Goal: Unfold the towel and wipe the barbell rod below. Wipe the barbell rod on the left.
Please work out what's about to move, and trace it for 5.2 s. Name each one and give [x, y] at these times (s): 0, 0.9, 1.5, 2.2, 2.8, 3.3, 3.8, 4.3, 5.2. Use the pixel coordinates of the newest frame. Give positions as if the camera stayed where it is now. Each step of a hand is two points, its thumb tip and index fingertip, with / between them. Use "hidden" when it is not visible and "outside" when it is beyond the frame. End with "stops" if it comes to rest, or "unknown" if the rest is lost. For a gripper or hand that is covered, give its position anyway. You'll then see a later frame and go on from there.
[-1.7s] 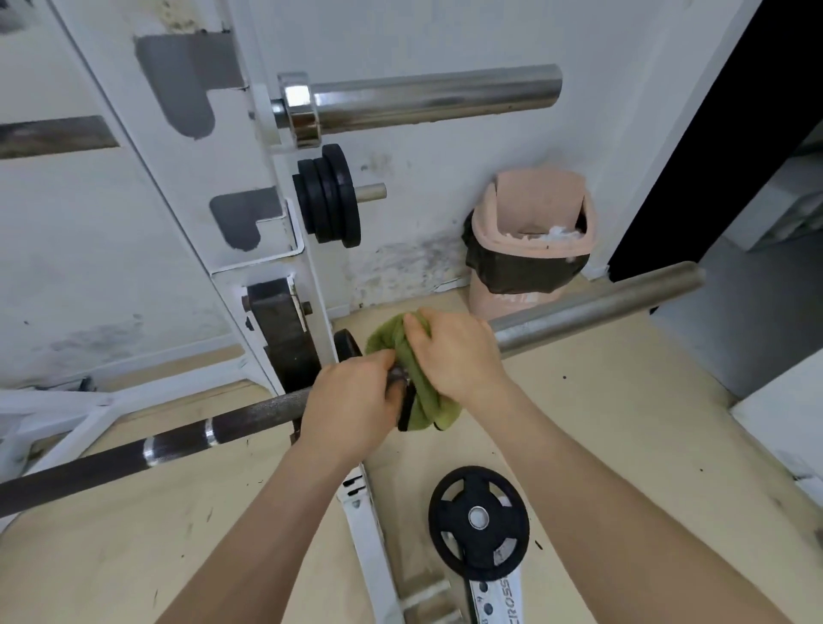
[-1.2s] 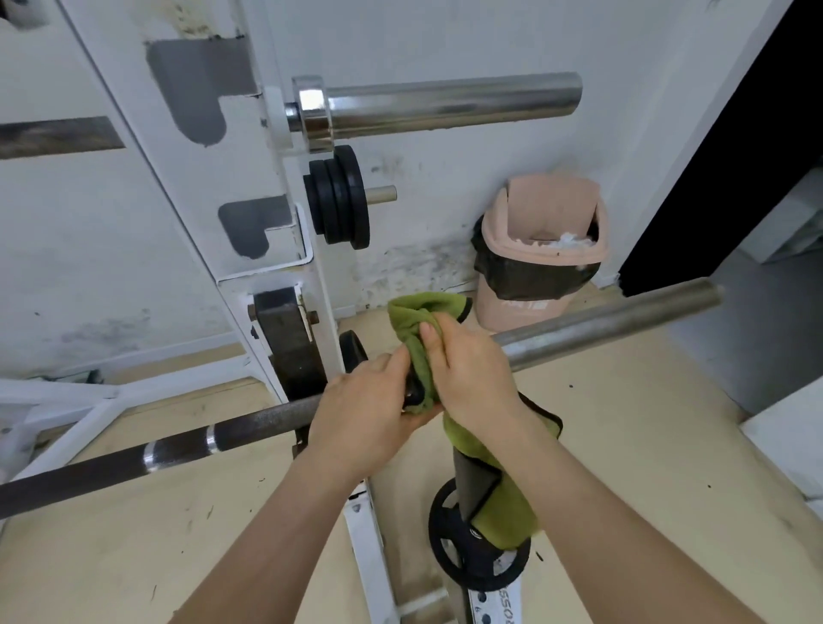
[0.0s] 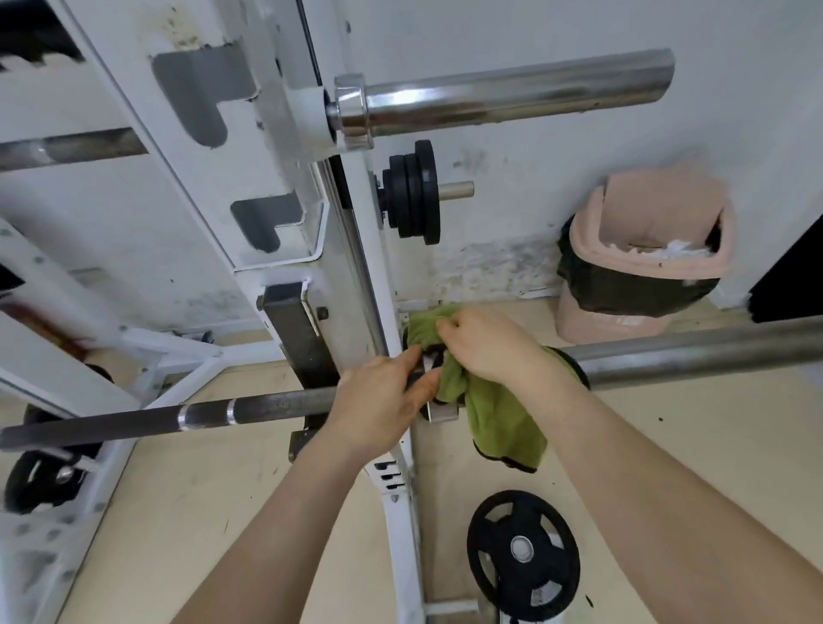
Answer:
green and gray towel: [491, 396] [469, 376] [234, 611] outside [85, 467] outside outside outside outside
left hand: [442, 366]/[428, 368] [398, 403]/[416, 398] [217, 478]/[261, 498] outside [88, 428]/[94, 415] outside outside outside outside
right hand: [443, 319]/[454, 352] [439, 387]/[423, 367] [187, 474]/[156, 469] outside [74, 375]/[117, 421] outside/[78, 445] outside/[1, 445] outside outside

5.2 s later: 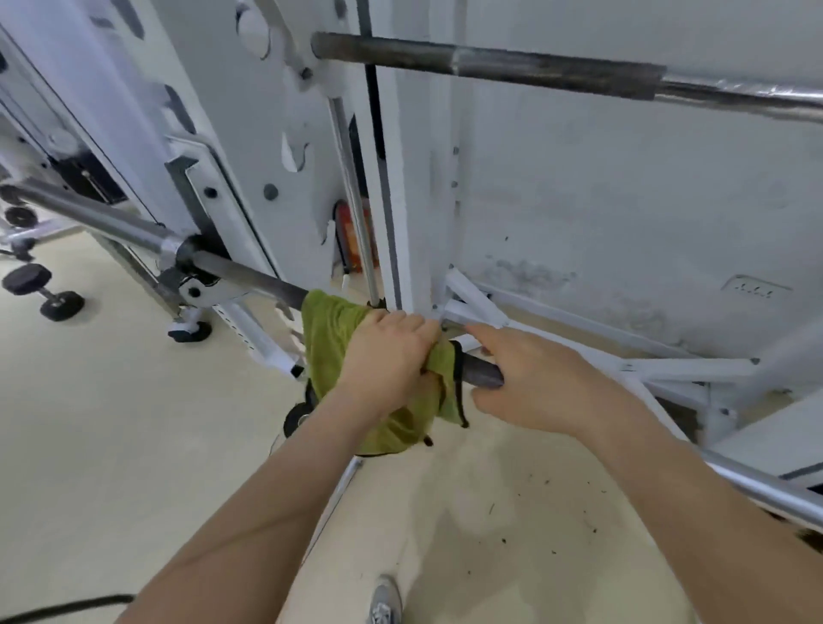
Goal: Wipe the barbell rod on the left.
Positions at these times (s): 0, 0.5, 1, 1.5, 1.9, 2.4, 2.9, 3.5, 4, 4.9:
green and gray towel: [379, 380] [264, 307] [260, 327] [244, 322] [129, 208] [123, 235] [188, 267] [192, 260] [107, 235] [161, 278]
left hand: [420, 370]/[421, 351] [302, 314]/[297, 300] [280, 303]/[276, 286] [263, 289]/[268, 286] [124, 195]/[148, 206] [108, 181]/[120, 166] [180, 212]/[198, 232] [179, 206]/[186, 224] [154, 208]/[171, 224] [142, 269]/[158, 266]
right hand: [476, 384]/[462, 348] [392, 353]/[394, 320] [324, 328]/[337, 320] [268, 275]/[266, 273] [146, 130]/[122, 136] [148, 244]/[166, 215] [265, 317]/[274, 298] [274, 311]/[277, 301] [197, 272]/[218, 258] [262, 294]/[281, 297]

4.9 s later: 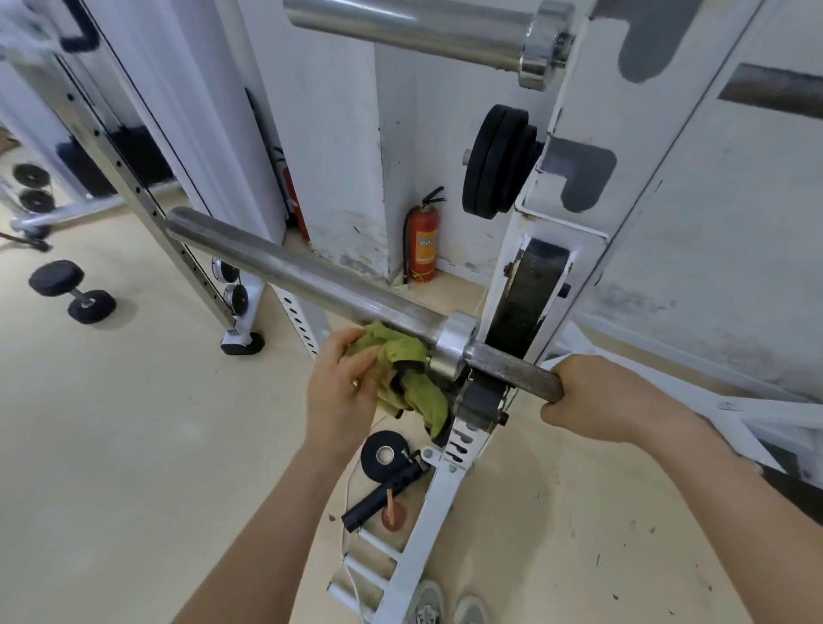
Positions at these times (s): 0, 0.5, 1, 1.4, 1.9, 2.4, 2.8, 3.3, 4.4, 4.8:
green and gray towel: [401, 373] [406, 300] [400, 325] [337, 305] [330, 304] [318, 309] [359, 317] [216, 248] [226, 250] [149, 243]
left hand: [381, 362]/[390, 353] [382, 194]/[390, 190] [392, 279]/[388, 296] [420, 286]/[409, 309] [361, 254]/[335, 285] [327, 243]/[314, 278] [370, 269]/[371, 290] [208, 197]/[202, 225] [236, 216]/[260, 223] [114, 183]/[140, 168]
right hand: [548, 405]/[554, 401] [541, 396]/[568, 404] [524, 394]/[523, 374] [468, 359]/[464, 347] [443, 339]/[412, 250] [438, 353]/[432, 313] [424, 366]/[436, 338] [331, 330]/[349, 290] [253, 243]/[273, 226] [130, 179]/[133, 180]

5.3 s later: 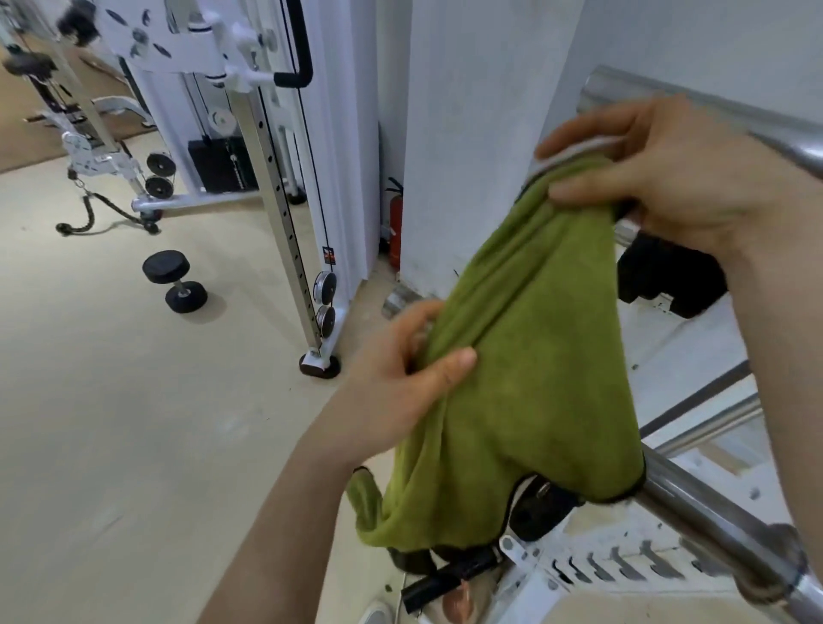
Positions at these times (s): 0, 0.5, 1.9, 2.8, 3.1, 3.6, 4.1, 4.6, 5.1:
green and gray towel: [527, 373] [431, 334] [442, 390] [484, 402] [488, 405] [546, 460] [591, 483] [606, 500] [624, 509]
left hand: [470, 355]/[471, 318] [389, 271]/[396, 320] [411, 299]/[406, 312] [420, 285]/[426, 299] [425, 271]/[412, 301] [505, 331]/[474, 347] [544, 345]/[533, 345] [518, 354]/[504, 380] [542, 388]/[543, 389]
right hand: [552, 202]/[542, 166] [408, 351]/[445, 298] [420, 366]/[441, 337] [480, 406]/[498, 380] [482, 402]/[496, 383] [548, 453]/[573, 424] [571, 449]/[639, 369] [606, 415]/[632, 434] [626, 410]/[628, 446]

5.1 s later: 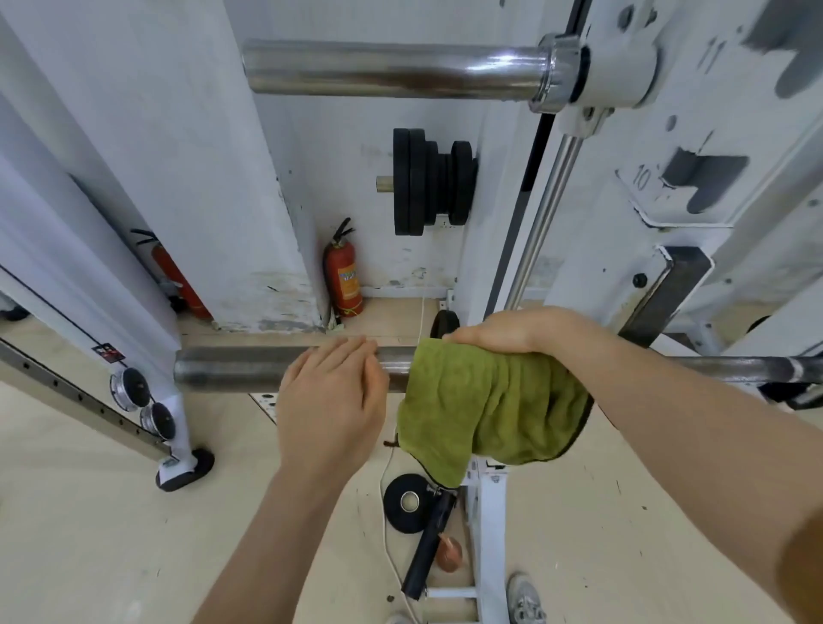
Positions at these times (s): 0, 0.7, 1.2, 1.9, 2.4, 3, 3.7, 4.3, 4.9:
green and gray towel: [486, 401] [489, 399] [478, 409] [507, 399] [570, 388] [609, 373] [601, 379] [622, 384] [610, 379]
left hand: [371, 359]/[377, 356] [398, 363]/[402, 366] [412, 348]/[410, 360] [577, 396]/[558, 338] [599, 320]/[554, 356] [551, 245]/[587, 281] [632, 315]/[610, 353] [622, 372]/[624, 408] unknown
right hand: [445, 329]/[465, 352] [461, 338]/[476, 350] [447, 321]/[478, 359] [705, 407]/[688, 355] [654, 370]/[677, 373] [658, 379]/[686, 375] [654, 376]/[667, 370] [653, 376]/[673, 373] [651, 377]/[665, 377]

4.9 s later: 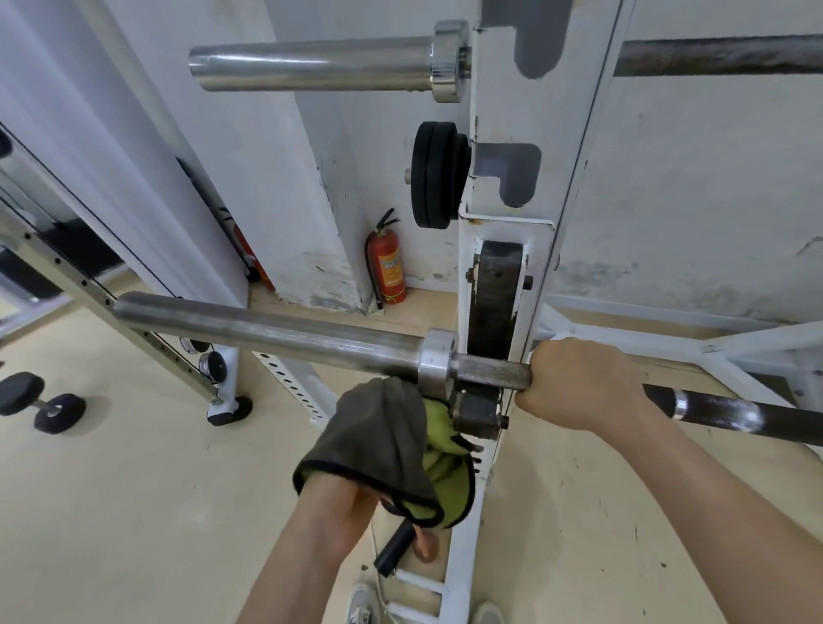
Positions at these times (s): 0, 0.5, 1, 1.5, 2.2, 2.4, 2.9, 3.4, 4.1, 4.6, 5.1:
green and gray towel: [421, 368] [430, 365] [383, 415] [374, 346] [381, 379] [400, 412] [334, 356] [373, 356] [561, 386] [715, 423] outside
right hand: [525, 385]/[543, 388] [521, 386]/[540, 386] [397, 405]/[409, 308] [395, 318]/[410, 256] [398, 328]/[409, 298] [409, 360]/[417, 339] [307, 318]/[312, 326] [405, 316]/[413, 317] [708, 311]/[686, 297] [767, 464]/[740, 417] [802, 455]/[808, 411]

